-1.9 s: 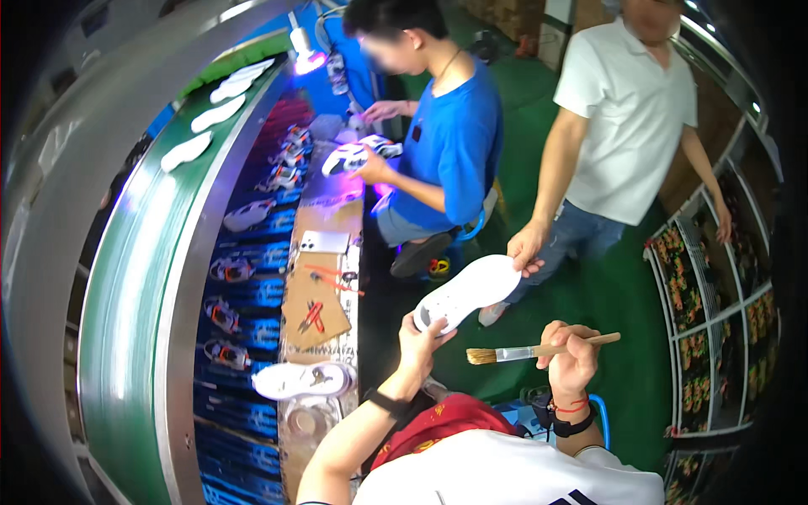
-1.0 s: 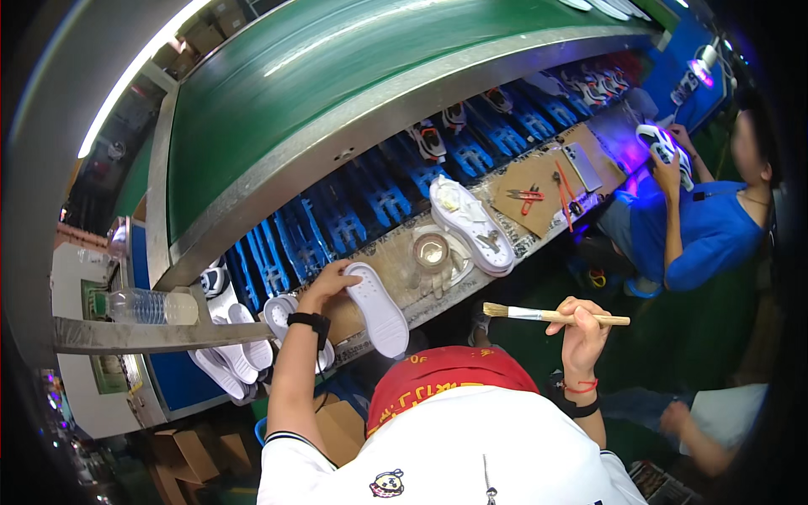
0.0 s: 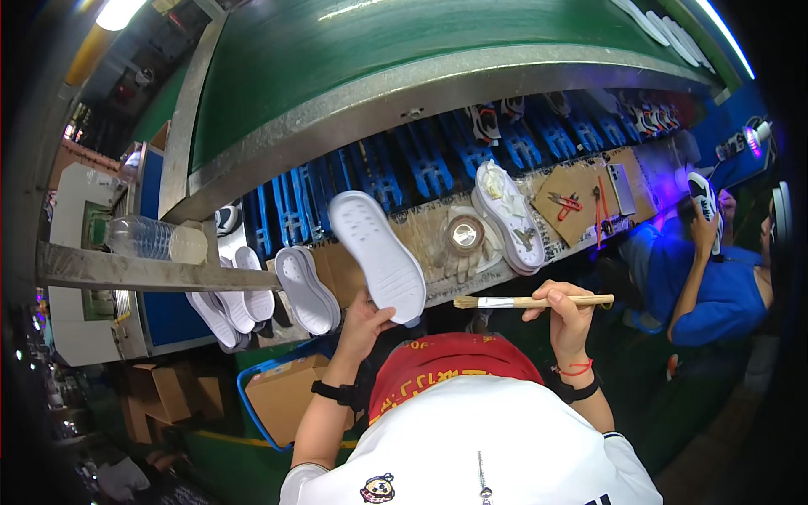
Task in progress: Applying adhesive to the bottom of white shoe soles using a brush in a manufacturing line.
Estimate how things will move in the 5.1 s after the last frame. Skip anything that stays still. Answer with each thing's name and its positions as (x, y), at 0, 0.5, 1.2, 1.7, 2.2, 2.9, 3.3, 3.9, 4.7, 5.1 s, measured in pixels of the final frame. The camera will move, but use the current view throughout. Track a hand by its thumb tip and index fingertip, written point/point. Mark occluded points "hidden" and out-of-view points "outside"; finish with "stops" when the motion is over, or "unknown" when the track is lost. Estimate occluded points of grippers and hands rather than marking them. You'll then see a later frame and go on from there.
wooden-handled glue brush: (534, 302) (516, 303) (534, 293) (546, 294) (589, 284) (684, 306) (640, 247) (535, 245) (487, 257) (494, 269)
white shoe sole: (377, 256) (363, 222) (376, 207) (394, 202) (464, 173) (636, 15) stops
left hand: (392, 305)/(387, 286) (408, 295)/(389, 266) (415, 287)/(397, 258) (427, 285)/(409, 254) (479, 258)/(455, 215) (642, 42)/(626, 36) (438, 218)/(411, 202) (261, 301)/(249, 308) (251, 305)/(250, 321) (249, 304)/(251, 321)
right hand: (554, 292)/(536, 294) (524, 293)/(510, 294) (535, 285)/(524, 288) (546, 286)/(535, 288) (601, 278)/(589, 278) (695, 311)/(687, 305) (659, 249)/(647, 243) (563, 233)/(548, 234) (501, 241)/(488, 247) (513, 254)/(498, 260)

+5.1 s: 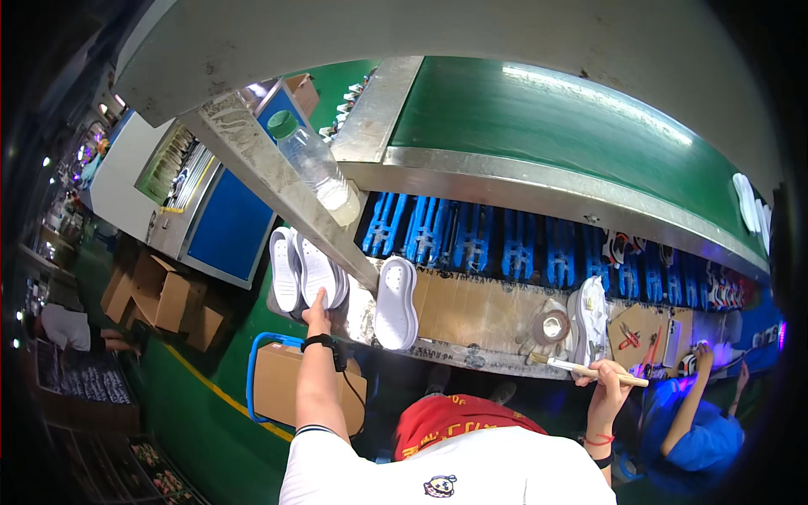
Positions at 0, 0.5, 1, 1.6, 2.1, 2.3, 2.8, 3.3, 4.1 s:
wooden-handled glue brush: (588, 371) (593, 369) (606, 375) (573, 338) (566, 336) (574, 339) (574, 339) (605, 372) (606, 368)
stack of white soles: (321, 271) (310, 302) (522, 312) (532, 307) (545, 296) stops
white shoe sole: (395, 302) (395, 302) (395, 302) (395, 302) (368, 303) (382, 302) (466, 287) (542, 267) (553, 272)
left hand: (319, 288)/(308, 303) (305, 333)/(296, 328) (451, 349)/(445, 333) (475, 340)/(453, 319) (370, 334)/(347, 326) (369, 333)/(365, 332) (462, 346)/(457, 317) (528, 332)/(523, 304) (535, 337)/(530, 316)
right hand: (607, 365)/(594, 365) (601, 363)/(588, 363) (617, 371)/(606, 369) (567, 337)/(564, 333) (566, 335)/(563, 332) (572, 337)/(567, 334) (578, 337)/(571, 336) (614, 369)/(603, 364) (611, 363)/(603, 361)

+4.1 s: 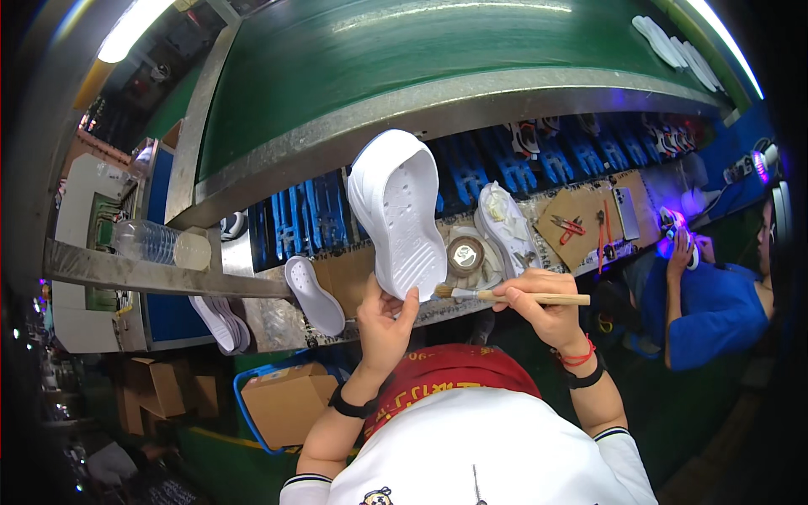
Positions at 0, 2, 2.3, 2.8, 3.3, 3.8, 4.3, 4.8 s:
wooden-handled glue brush: (513, 297) (688, 337) (660, 322) (593, 279) (560, 279) (506, 311) (502, 316) (513, 307)
white shoe sole: (399, 215) (641, 47) (656, 54) stops
white shoe sole: (314, 295) (314, 295) (314, 295) (313, 294) (307, 292) (356, 230) (374, 223) (384, 218)
left hand: (414, 289)/(401, 269) (670, 96)/(652, 84) (606, 194)/(590, 152) (323, 319)/(300, 323) (314, 325)/(313, 319) (389, 305)/(367, 278) (405, 304)/(384, 273) (412, 302)/(391, 270)
right hand: (517, 289)/(505, 288) (700, 353)/(694, 342) (674, 325)/(662, 317) (614, 275)/(598, 269) (576, 272)/(561, 269) (514, 306)/(501, 305) (505, 309)/(494, 308) (520, 299)/(509, 302)

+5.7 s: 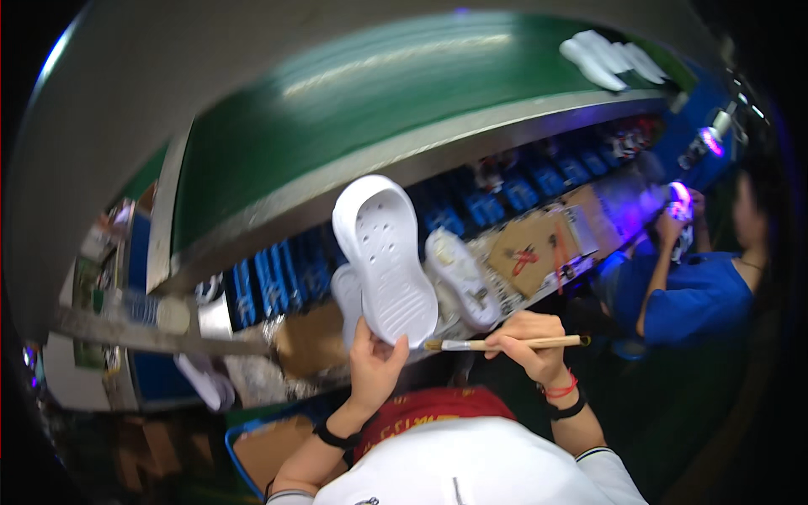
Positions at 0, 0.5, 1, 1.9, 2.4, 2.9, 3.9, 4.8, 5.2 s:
wooden-handled glue brush: (505, 343) (635, 333) (543, 313) (456, 338) (474, 331) (477, 336) (454, 366) (457, 351) (465, 356)
white shoe sole: (385, 260) (563, 59) stops
stack of white soles: (206, 380) (206, 380) (206, 380) (234, 397) (305, 332) (305, 322) stops
white shoe sole: hidden hidden hidden hidden hidden (327, 314) (351, 293) (353, 282) (354, 282)
left hand: (407, 336)/(388, 310) (591, 100)/(549, 96) (253, 386)/(258, 395) (259, 423)/(266, 416) (324, 368)/(324, 362) (336, 349)/(313, 335) (361, 354)/(339, 329) (365, 349)/(337, 324) unknown
right hand: (514, 336)/(503, 337) (653, 337)/(641, 330) (554, 303)/(538, 300) (467, 328)/(454, 329) (483, 321)/(470, 324) (488, 327)/(475, 330) (460, 358)/(449, 359) (458, 345)/(449, 349) (461, 351)/(454, 354)

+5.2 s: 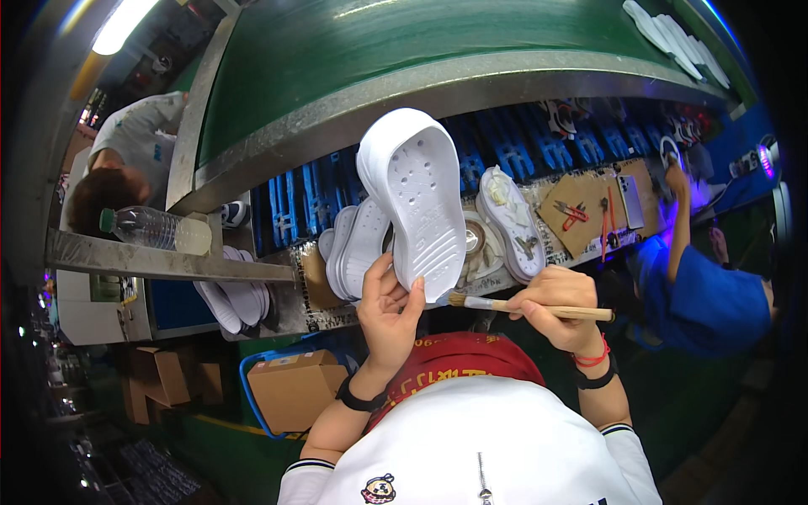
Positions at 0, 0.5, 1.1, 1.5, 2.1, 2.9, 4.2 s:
wooden-handled glue brush: (530, 307) (529, 306) (673, 311) (669, 313) (586, 281) (544, 298) (551, 292)
white shoe sole: (411, 205) (414, 205) (579, 164) (636, 22) stops
white shoe sole: (366, 245) (366, 245) (366, 245) (366, 245) (366, 245) (379, 240) (432, 208)
right hand: (527, 301)/(519, 303) (527, 300)/(518, 302) (687, 322)/(677, 310) (685, 324)/(674, 313) (607, 279)/(589, 274) (559, 292)/(544, 290) (547, 287)/(536, 290)

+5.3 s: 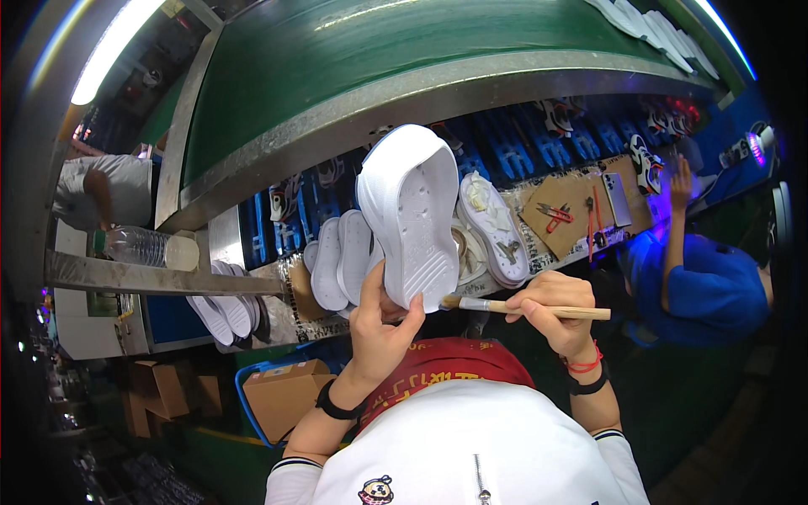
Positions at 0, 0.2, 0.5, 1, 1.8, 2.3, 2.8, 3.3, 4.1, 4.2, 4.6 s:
wooden-handled glue brush: (525, 308) (525, 310) (534, 303) (554, 302) (648, 306) (495, 263) (480, 253) (475, 250) (486, 292) stops
white shoe sole: (409, 218) (413, 217) (417, 219) (433, 211) (608, 15) stops
white shoe sole: hidden hidden hidden hidden hidden (390, 248) (382, 247) (330, 249) (358, 212) (360, 212) (367, 212)
left hand: (418, 298)/(388, 256) (420, 296)/(390, 255) (422, 298)/(391, 259) (434, 293)/(407, 250) (616, 88)/(588, 55) (376, 281)/(360, 266) (368, 279)/(363, 268) (368, 299)/(352, 270) (392, 277)/(367, 245) stops
right hand: (526, 305)/(515, 309) (523, 306)/(512, 309) (535, 300)/(524, 304) (549, 302)/(541, 304) (664, 309)/(651, 302) (502, 264)/(496, 258) (471, 254)/(468, 250) (474, 248)/(471, 246) (485, 286)/(474, 284) stops

